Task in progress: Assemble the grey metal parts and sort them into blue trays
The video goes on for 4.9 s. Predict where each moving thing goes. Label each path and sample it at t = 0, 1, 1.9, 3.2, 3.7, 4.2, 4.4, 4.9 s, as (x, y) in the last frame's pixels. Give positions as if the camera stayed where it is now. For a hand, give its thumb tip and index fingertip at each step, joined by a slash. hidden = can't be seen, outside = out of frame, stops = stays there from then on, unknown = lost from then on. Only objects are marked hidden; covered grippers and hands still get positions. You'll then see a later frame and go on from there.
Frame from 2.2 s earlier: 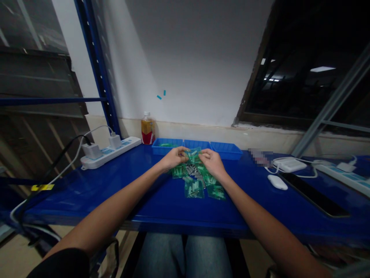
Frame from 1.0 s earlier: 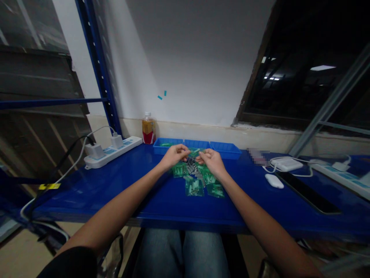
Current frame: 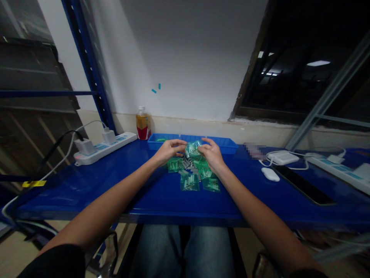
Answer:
green plastic bag of parts: (193, 149) (188, 148) (163, 141) hidden hidden hidden hidden hidden
green plastic bag of parts: hidden hidden (198, 158) (186, 148) (187, 148) (168, 137) hidden hidden
green plastic bag of parts: (175, 164) (175, 164) (175, 164) (175, 164) (175, 164) (175, 164) (175, 164) (173, 153)
left hand: (187, 148)/(186, 144) (182, 144)/(184, 146) (167, 141)/(165, 134) (185, 144)/(184, 141) (185, 142)/(185, 146) (167, 136)/(169, 133) (173, 148)/(176, 145) (178, 153)/(181, 146)
right hand: (197, 147)/(201, 141) (198, 146)/(195, 147) (194, 161)/(198, 155) (192, 148)/(195, 143) (194, 149)/(193, 149) (194, 149)/(192, 151) (189, 154)/(188, 156) (187, 156)/(186, 155)

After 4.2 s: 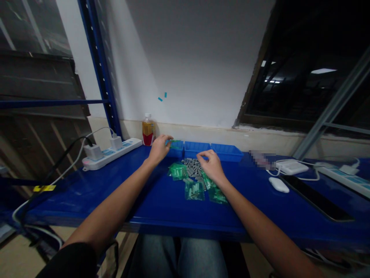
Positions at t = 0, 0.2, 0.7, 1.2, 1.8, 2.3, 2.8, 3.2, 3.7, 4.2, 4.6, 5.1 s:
green plastic bag of parts: (178, 171) (178, 171) (178, 160) (191, 152) (192, 155) (196, 151) (187, 153) (174, 143) hidden hidden hidden hidden
green plastic bag of parts: hidden hidden (175, 170) (175, 170) (175, 170) (175, 170) (175, 170) (175, 170) (178, 167) (190, 159) (194, 156) (199, 152)
left hand: (172, 143)/(174, 140) (178, 155)/(180, 152) (182, 160)/(186, 153) (187, 154)/(185, 151) (188, 156)/(187, 152) (186, 155)/(190, 154) (185, 144)/(186, 154) (173, 143)/(174, 142) (179, 172)/(181, 164) (187, 166)/(199, 149) (189, 155)/(189, 149) (189, 155)/(191, 155)
right hand: (198, 156)/(197, 158) (194, 161)/(193, 163) (192, 163)/(190, 163) (197, 156)/(198, 157) (196, 158)/(201, 160) (202, 150)/(200, 155) (201, 159)/(191, 154) (195, 162)/(192, 161) (194, 164)/(191, 164) (194, 159)/(194, 160) (200, 155)/(202, 157) (207, 147)/(203, 155)

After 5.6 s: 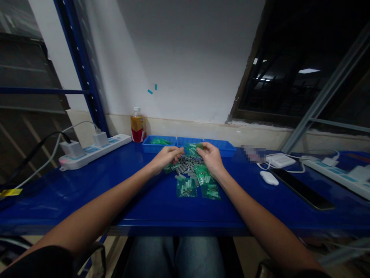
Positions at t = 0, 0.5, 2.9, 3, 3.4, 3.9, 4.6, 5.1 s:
green plastic bag of parts: (193, 150) (185, 147) hidden hidden hidden hidden hidden hidden
green plastic bag of parts: (169, 168) (169, 168) (166, 148) (171, 147) (180, 155) (185, 147) (187, 149) (187, 157)
left hand: (182, 148)/(183, 154) (182, 150)/(181, 146) (174, 155)/(170, 151) (179, 153)/(173, 149) (177, 153)/(180, 153) (180, 148)/(180, 146) (180, 148)/(180, 143) (185, 156)/(182, 150)
right hand: (195, 149)/(197, 148) (194, 151)/(192, 153) unknown

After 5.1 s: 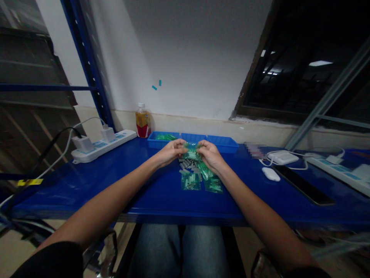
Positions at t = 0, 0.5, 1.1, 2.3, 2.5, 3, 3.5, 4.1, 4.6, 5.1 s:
green plastic bag of parts: (191, 152) (191, 144) (174, 134) hidden hidden hidden hidden hidden hidden hidden
green plastic bag of parts: (206, 171) (206, 171) (206, 171) (204, 160) (201, 161) (189, 152) (194, 146) stops
left hand: (189, 151)/(186, 146) (186, 146)/(184, 145) (175, 130)/(174, 132) (194, 157)/(195, 158) (195, 157)/(196, 156) (186, 146)/(183, 146) (189, 146)/(186, 147) (188, 147)/(185, 147) (183, 147)/(187, 147) (187, 151)/(187, 143)
right hand: (197, 150)/(198, 146) (199, 145)/(199, 145) (199, 144)/(203, 140) (201, 161)/(197, 155) (198, 155)/(197, 153) (199, 153)/(199, 152) (197, 146)/(199, 149) (197, 147)/(202, 150) (198, 148)/(197, 143) (200, 151)/(198, 149)

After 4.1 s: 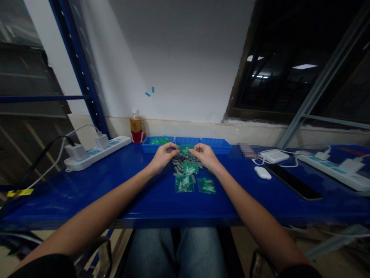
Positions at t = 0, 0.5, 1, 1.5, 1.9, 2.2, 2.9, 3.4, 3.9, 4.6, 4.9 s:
green plastic bag of parts: (185, 151) (183, 152) (186, 152) (188, 152) (187, 151) (168, 132) (170, 140) hidden hidden hidden hidden
green plastic bag of parts: (191, 168) (191, 168) (191, 168) (191, 168) (191, 168) (191, 168) (191, 168) (188, 160) (181, 154) (169, 129) (165, 140)
left hand: (181, 151)/(178, 151) (176, 151)/(179, 150) (180, 155)/(180, 147) (178, 155)/(185, 154) (182, 150)/(181, 144) (167, 128)/(171, 129) (167, 142)/(171, 143) (183, 160)/(184, 156) (178, 153)/(182, 153) (168, 130)/(171, 129) (165, 138)/(169, 139)
right hand: (189, 150)/(195, 153) (190, 152)/(190, 146) (193, 154)/(191, 152) (192, 144)/(191, 150) (189, 148)/(195, 140) (191, 146)/(197, 140) (187, 158)/(188, 155) (188, 166)/(186, 155) (191, 145)/(190, 151) (190, 149)/(193, 146) (189, 150)/(190, 148)

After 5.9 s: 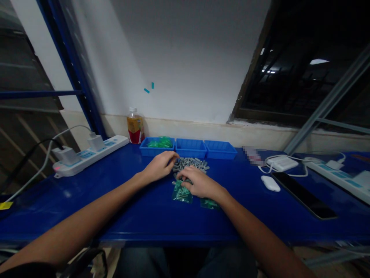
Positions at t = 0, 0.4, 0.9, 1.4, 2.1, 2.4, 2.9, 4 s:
green plastic bag of parts: (182, 193) (182, 191) (185, 162) (188, 164) (181, 159) (184, 159) (181, 161) (181, 157)
left hand: (176, 160)/(180, 159) (178, 163)/(182, 163) (185, 157)/(184, 165) (178, 163)/(185, 163) (177, 158)/(174, 149) (179, 161)/(177, 156) (172, 163)/(174, 159) (178, 161)/(179, 155)
right hand: (182, 184)/(178, 181) (180, 194)/(178, 182) (191, 163)/(188, 167) (192, 153)/(187, 161) (190, 163)/(186, 160) (189, 160)/(190, 158) (191, 165)/(187, 164) (187, 160)/(184, 162)

